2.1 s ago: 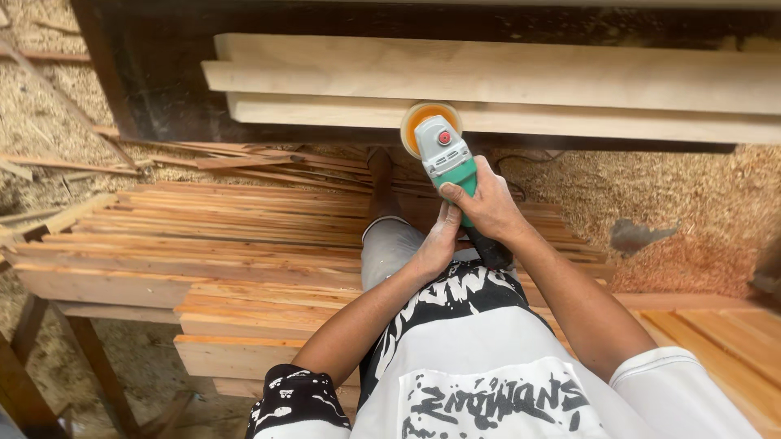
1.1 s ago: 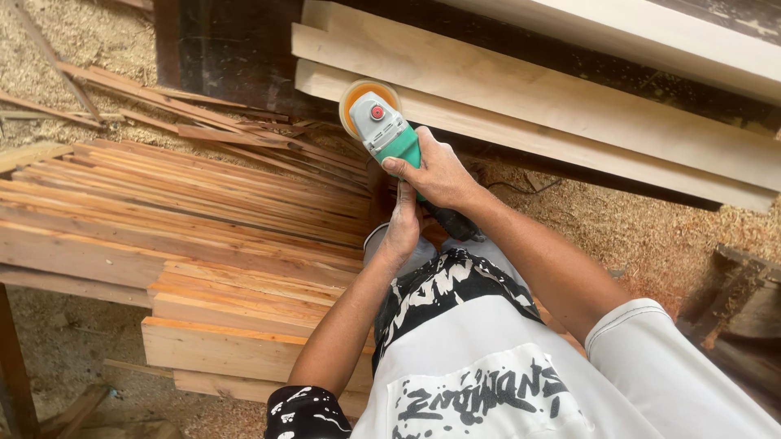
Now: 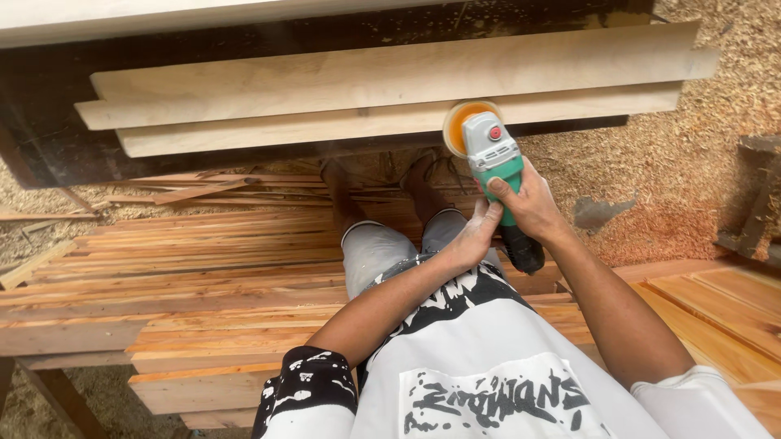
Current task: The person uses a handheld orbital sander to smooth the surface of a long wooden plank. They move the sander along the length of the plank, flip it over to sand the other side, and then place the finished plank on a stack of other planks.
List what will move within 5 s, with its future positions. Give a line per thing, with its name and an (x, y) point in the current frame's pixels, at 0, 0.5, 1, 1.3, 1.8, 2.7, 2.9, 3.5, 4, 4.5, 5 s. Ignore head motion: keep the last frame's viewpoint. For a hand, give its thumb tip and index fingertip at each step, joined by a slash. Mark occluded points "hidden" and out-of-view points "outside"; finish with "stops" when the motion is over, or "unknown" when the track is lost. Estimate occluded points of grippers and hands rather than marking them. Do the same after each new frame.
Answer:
green and gray sander with orange disc: (495, 167) (328, 178) (217, 183) (285, 177) (439, 171) (657, 157) (668, 161) (447, 184) (443, 183) (344, 165) (173, 149)
left hand: (493, 204)/(497, 193) (340, 217)/(358, 195) (247, 214)/(289, 192) (307, 211)/(348, 194) (452, 202)/(478, 196) (644, 186)/(623, 182) (644, 191)/(621, 194) (446, 216)/(453, 210) (356, 204)/(342, 161) (241, 181)/(212, 142) (166, 207)/(210, 185)
right hand: (487, 183)/(493, 163) (312, 201)/(339, 182) (204, 208)/(246, 182) (273, 204)/(313, 183) (437, 189)/(462, 174) (682, 157)/(654, 150) (693, 159)/(657, 156) (444, 194)/(460, 185) (425, 200)/(438, 181) (324, 169)/(349, 160) (138, 168)/(187, 152)

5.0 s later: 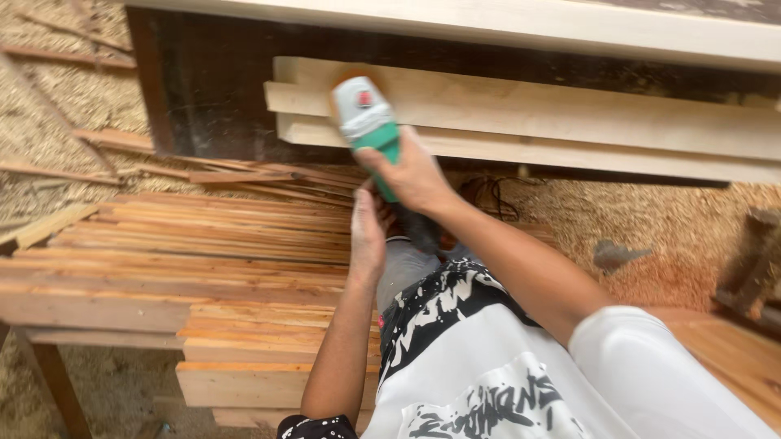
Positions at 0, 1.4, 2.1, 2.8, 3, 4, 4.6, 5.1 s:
green and gray sander with orange disc: (375, 137) (730, 180) (588, 159) (345, 178) (359, 174) (600, 197) (657, 213) (436, 206)
left hand: (355, 191)/(379, 174) (710, 202)/(690, 196) (566, 187)/(560, 185) (344, 214)/(359, 187) (355, 210)/(370, 185) (596, 228)/(584, 210) (636, 238)/(620, 232) (436, 241)/(439, 216)
right hand: (363, 153)/(384, 141) (757, 187)/(720, 177) (600, 164)/(583, 157) (337, 197)/(367, 183) (348, 196)/(378, 183) (608, 213)/(613, 205) (674, 225)/(655, 211) (439, 229)/(455, 213)

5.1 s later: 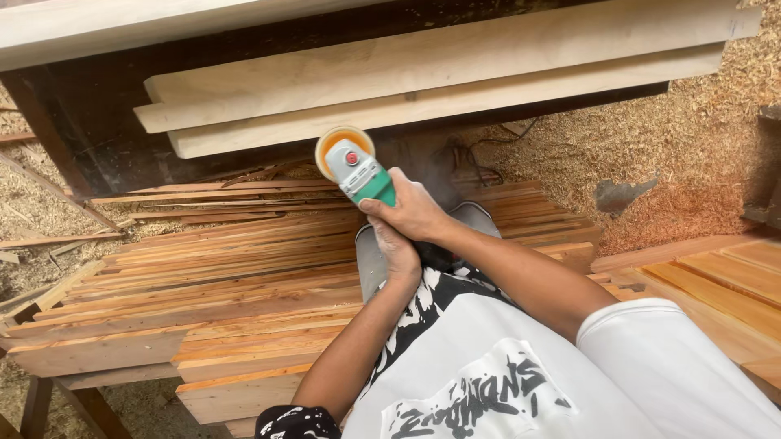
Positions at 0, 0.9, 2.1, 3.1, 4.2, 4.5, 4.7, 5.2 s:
green and gray sander with orange disc: (369, 185) (538, 208) (697, 228) (724, 236) (579, 69) (441, 73) (406, 50) (278, 91)
long pale stepped wooden plank: (437, 76) (446, 87) (452, 63) (434, 78) (408, 147) (383, 156) (364, 160) (324, 179)
left hand: (374, 219)/(383, 197) (377, 122)/(357, 52) (490, 45)/outside (470, 100)/(490, 70) (358, 160)/(311, 128) (354, 181)/(311, 150) (330, 184)/(283, 150) (156, 164)/(126, 170)
right hand: (365, 204)/(389, 189) (511, 223)/(523, 209) (680, 225)/(673, 218) (701, 237)/(704, 222) (575, 114)/(582, 66) (441, 120)/(448, 73) (413, 108)/(399, 48) (290, 139)/(282, 98)

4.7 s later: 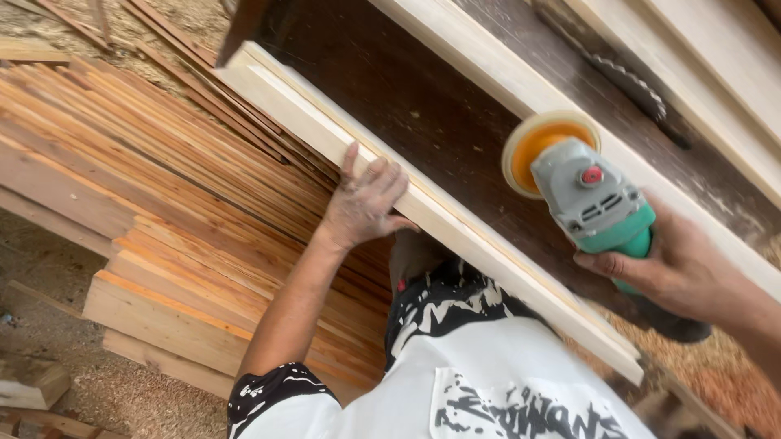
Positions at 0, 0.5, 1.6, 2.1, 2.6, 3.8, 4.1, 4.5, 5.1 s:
green and gray sander with orange disc: (609, 224) (514, 184) outside outside hidden (456, 97) (360, 51) (340, 57) (337, 61)
long pale stepped wooden plank: (439, 219) (401, 216) hidden (574, 281) (573, 284) (497, 202) (467, 183) (459, 179) (460, 179)
left hand: (417, 231)/(402, 176) (275, 94)/(231, 70) unknown
right hand: (588, 270)/(592, 209) (498, 229)/(498, 180) (746, 389)/(751, 352) outside unknown

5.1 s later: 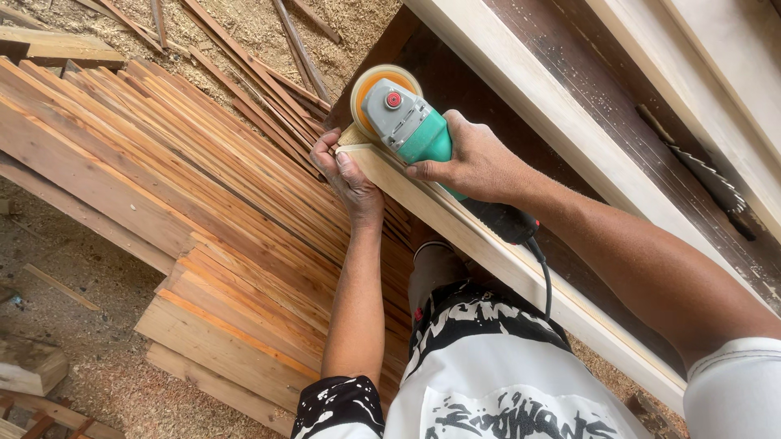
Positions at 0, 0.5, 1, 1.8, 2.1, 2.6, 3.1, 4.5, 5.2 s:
green and gray sander with orange disc: (421, 134) (422, 135) (450, 151) (483, 186) (497, 204) (530, 240) (566, 281) (642, 364) (654, 402)
long pale stepped wooden plank: (500, 256) (500, 255) (507, 259) (498, 263) (486, 255) (469, 240) (453, 229) (470, 237) (446, 238)
left hand: (338, 156)/(336, 135) (342, 150)/(340, 130) (342, 145)/(345, 127) (324, 125)/(331, 111) (309, 113)/(318, 98) (295, 99)/(310, 79) (296, 99)/(278, 75) (474, 214)/(421, 205) (444, 215)/(388, 208)
right hand: (411, 173)/(435, 142) (412, 175)/(437, 139) (438, 190)/(460, 155) (473, 222)/(490, 189) (488, 238)/(502, 204) (521, 274)/(535, 238) (559, 313)/(569, 275) (639, 392)/(644, 362) (652, 429)/(657, 402)

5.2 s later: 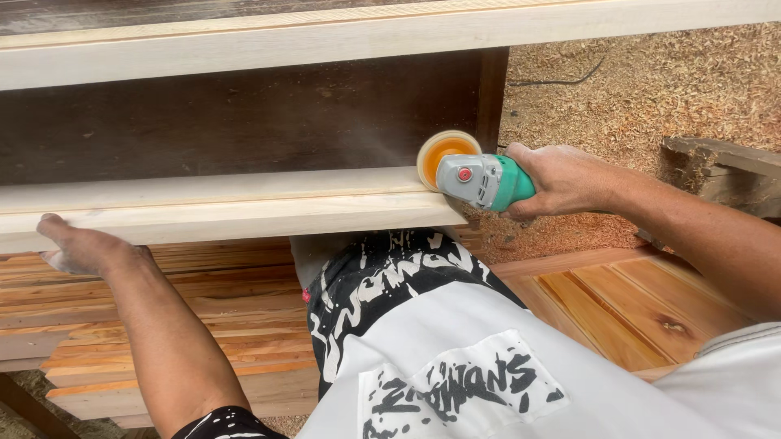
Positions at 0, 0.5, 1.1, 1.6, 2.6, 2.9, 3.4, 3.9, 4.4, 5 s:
green and gray sander with orange disc: (498, 183) (519, 163) (232, 167) (212, 172) (208, 174) (241, 175) (356, 178) (543, 179) (615, 179) (538, 143)
long pale stepped wooden plank: (171, 210) (154, 211) (112, 207) (110, 203) (120, 201) (122, 199) (125, 206) (121, 219) (192, 190) (197, 261)
left hand: (52, 219)/(42, 248) (39, 246)/(53, 239) (46, 229)/(66, 226) (46, 227)/(68, 223) (48, 229)/(67, 224) (52, 230)/(69, 225) (48, 236)/(59, 229) (9, 249)/(24, 252) (196, 181)/(197, 186) (168, 281)/(169, 268)
right hand: (503, 219)/(512, 177) (512, 203)/(526, 160) (248, 206)/(255, 150) (230, 209)/(237, 154) (231, 211)/(236, 154) (261, 210)/(265, 156) (372, 215)/(380, 163) (547, 214)/(555, 174) (596, 209)/(600, 170) (501, 167)/(498, 107)

